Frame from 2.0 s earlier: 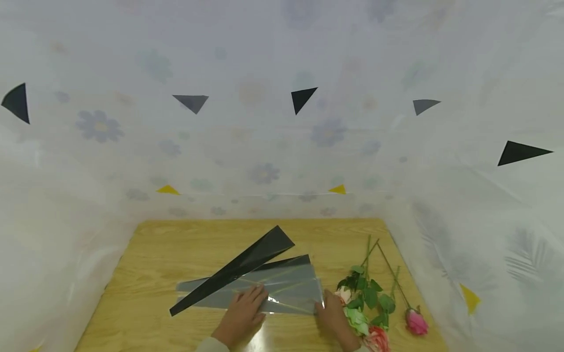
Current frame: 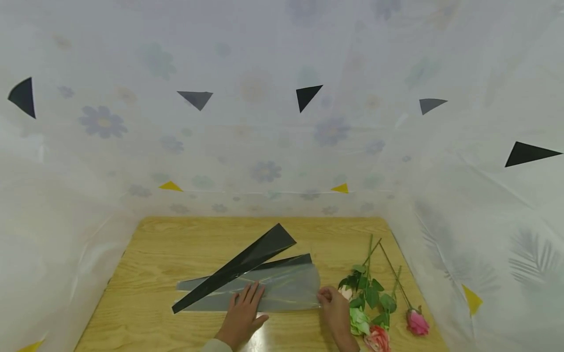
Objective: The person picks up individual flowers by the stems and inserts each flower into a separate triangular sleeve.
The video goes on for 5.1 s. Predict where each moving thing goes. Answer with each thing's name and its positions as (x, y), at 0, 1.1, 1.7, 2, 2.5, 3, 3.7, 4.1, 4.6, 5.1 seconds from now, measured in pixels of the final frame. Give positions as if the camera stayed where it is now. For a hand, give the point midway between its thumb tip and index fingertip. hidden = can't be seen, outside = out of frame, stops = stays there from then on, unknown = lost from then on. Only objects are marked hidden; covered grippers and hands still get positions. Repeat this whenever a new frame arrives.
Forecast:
translucent grey triangular sleeve: (264, 297) (264, 305) (265, 312) (266, 314) (263, 313) (263, 311) (262, 309) stops
left hand: (268, 302) (268, 301) (272, 310) (275, 313) (271, 309) (268, 306) stops
right hand: (320, 294) (321, 295) (313, 292) (313, 289) (311, 294) (304, 298) (299, 298) (298, 295) (295, 298) (302, 291)

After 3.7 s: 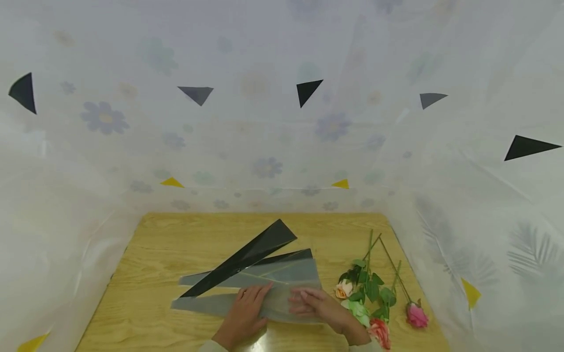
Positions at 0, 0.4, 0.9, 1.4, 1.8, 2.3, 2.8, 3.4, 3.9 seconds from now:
translucent grey triangular sleeve: (264, 303) (263, 302) (262, 302) (260, 301) (257, 300) (255, 298) (251, 298) (249, 298) (246, 297)
left hand: (271, 300) (271, 301) (270, 299) (268, 298) (266, 296) (264, 296) (260, 294) (257, 293) (255, 293)
right hand: (300, 292) (299, 289) (296, 292) (303, 284) (308, 285) (310, 284) (358, 275) (373, 287) (373, 294)

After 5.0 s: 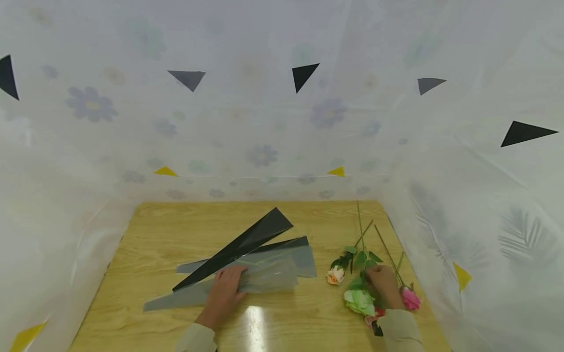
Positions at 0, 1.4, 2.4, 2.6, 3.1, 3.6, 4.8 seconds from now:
translucent grey triangular sleeve: (241, 285) (226, 274) (239, 275) (242, 275) (247, 276) (251, 276) (245, 273)
pale green rose: (362, 278) (355, 261) (325, 265) (318, 266) (308, 266) stops
left hand: (249, 280) (236, 270) (249, 273) (251, 273) (255, 274) (258, 274) (253, 269)
right hand: (371, 274) (367, 265) (335, 264) (329, 265) (318, 269) (312, 271) (344, 255)

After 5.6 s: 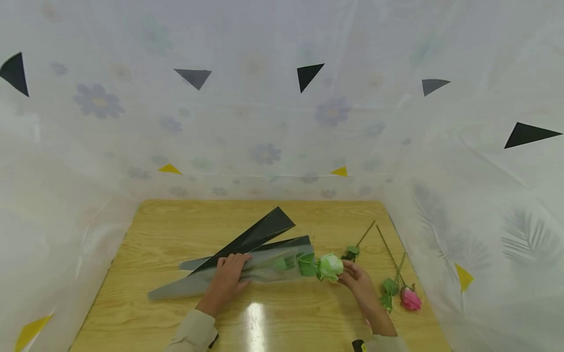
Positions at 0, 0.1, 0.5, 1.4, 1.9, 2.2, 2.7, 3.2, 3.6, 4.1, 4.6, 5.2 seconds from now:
translucent grey triangular sleeve: (247, 273) (247, 273) (250, 272) (254, 275) (256, 274) (257, 275) (258, 275) (259, 275) (257, 270) stops
pale green rose: (303, 264) (300, 267) (295, 267) (283, 270) (277, 271) (274, 271) (269, 272) (266, 274) (267, 268) (266, 263) (270, 267) (272, 267)
left hand: (254, 268) (255, 268) (258, 270) (262, 271) (265, 272) (265, 271) (267, 273) (267, 274) (265, 266) (268, 264) (271, 265) (267, 261)
right hand: (341, 267) (340, 266) (335, 264) (321, 267) (313, 268) (310, 270) (306, 273) (303, 275) (310, 266) (300, 275) (291, 278) (291, 279)

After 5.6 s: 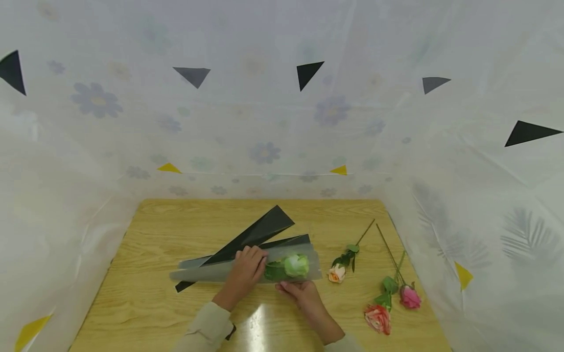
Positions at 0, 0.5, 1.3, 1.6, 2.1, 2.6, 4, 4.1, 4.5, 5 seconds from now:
translucent grey triangular sleeve: (262, 268) (263, 271) (263, 280) (261, 284) stops
pale green rose: (276, 268) (278, 271) (281, 278) stops
left hand: (270, 259) (269, 262) (266, 269) (266, 271) (267, 273) (266, 274) (260, 263) stops
right hand: (285, 282) (287, 283) (291, 291) (290, 297) (289, 299) (288, 306) (315, 257) stops

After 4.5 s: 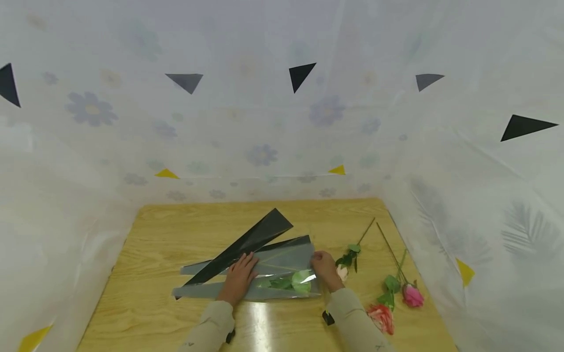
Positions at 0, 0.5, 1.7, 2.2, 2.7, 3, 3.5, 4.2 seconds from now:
translucent grey triangular sleeve: (264, 261) (264, 261) (263, 259) (264, 258) (265, 258) (266, 258) (273, 258) (285, 260)
left hand: (261, 266) (261, 266) (261, 265) (264, 263) (272, 262) (274, 261) (276, 259) (274, 253)
right hand: (316, 258) (313, 257) (313, 249) (310, 245) (311, 245) (309, 246) (321, 248) (318, 258)

